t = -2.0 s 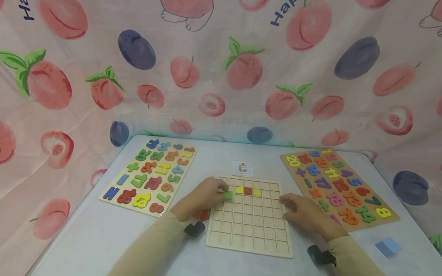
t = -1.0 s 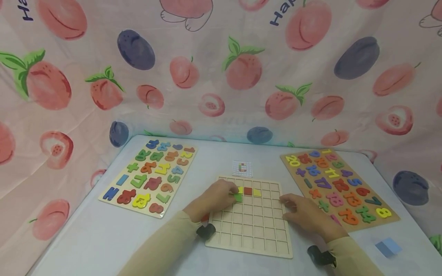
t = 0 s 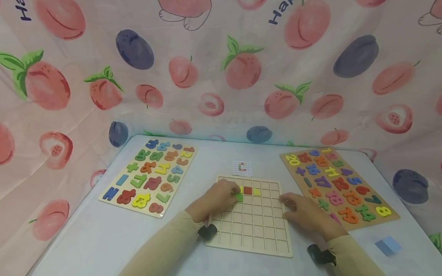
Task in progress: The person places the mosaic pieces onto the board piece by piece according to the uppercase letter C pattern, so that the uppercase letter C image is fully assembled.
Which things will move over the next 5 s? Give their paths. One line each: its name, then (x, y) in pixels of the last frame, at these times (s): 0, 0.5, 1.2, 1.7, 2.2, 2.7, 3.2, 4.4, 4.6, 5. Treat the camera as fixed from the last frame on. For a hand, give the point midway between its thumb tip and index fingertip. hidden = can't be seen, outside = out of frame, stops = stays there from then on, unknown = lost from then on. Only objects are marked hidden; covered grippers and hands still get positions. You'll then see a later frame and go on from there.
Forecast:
left hand: (239, 196) (234, 191) (210, 193) (208, 199) (211, 202) (209, 203) stops

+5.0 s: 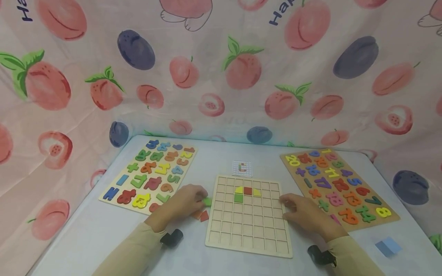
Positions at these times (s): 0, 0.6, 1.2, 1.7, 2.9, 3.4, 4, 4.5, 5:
green square mosaic tile: (207, 202) (219, 204) (230, 207) (234, 206) (238, 207) stops
left hand: (208, 201) (220, 204) (231, 204) (234, 204) (238, 204) (239, 205) (227, 200) (214, 201) (205, 203)

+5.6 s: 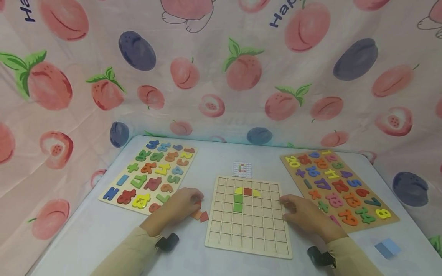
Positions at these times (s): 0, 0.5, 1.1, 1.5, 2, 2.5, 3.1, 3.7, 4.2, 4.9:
red quarter-circle mosaic tile: (197, 201) (197, 198) (197, 200) (198, 201) (200, 202) (200, 203) (203, 202) (216, 203) (227, 209) (233, 215)
left hand: (204, 202) (204, 200) (201, 200) (200, 200) (202, 202) (204, 202) (206, 201) (219, 204) (230, 210) (238, 216)

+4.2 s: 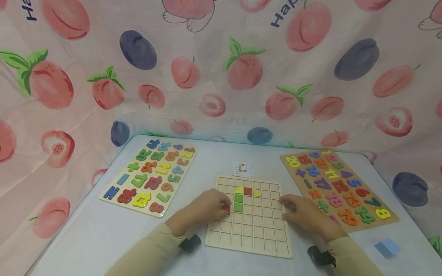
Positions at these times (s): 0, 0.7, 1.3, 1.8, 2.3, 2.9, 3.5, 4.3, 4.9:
red quarter-circle mosaic tile: (227, 209) (234, 215) (237, 217) stops
left hand: (230, 210) (238, 216) (240, 216) (241, 215) (241, 214) (232, 206) (214, 205) (202, 209) (199, 212)

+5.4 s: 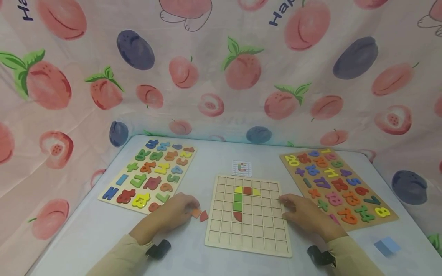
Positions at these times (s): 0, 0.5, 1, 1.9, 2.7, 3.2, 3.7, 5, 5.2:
orange square mosaic tile: (195, 212) (196, 211) (197, 209) (208, 205) (223, 207) (232, 209) (240, 212) (247, 218) (247, 218)
left hand: (198, 211) (197, 210) (197, 208) (207, 204) (223, 206) (233, 208) (240, 210) (247, 215) (247, 215)

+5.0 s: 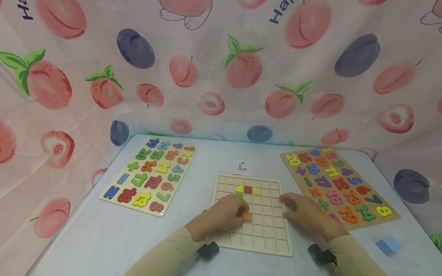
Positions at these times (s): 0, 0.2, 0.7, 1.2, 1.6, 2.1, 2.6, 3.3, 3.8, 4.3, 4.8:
left hand: (247, 214) (248, 214) (249, 215) (248, 215) (248, 214) (248, 213) (238, 203) (214, 202) (211, 209) (208, 213) (205, 214)

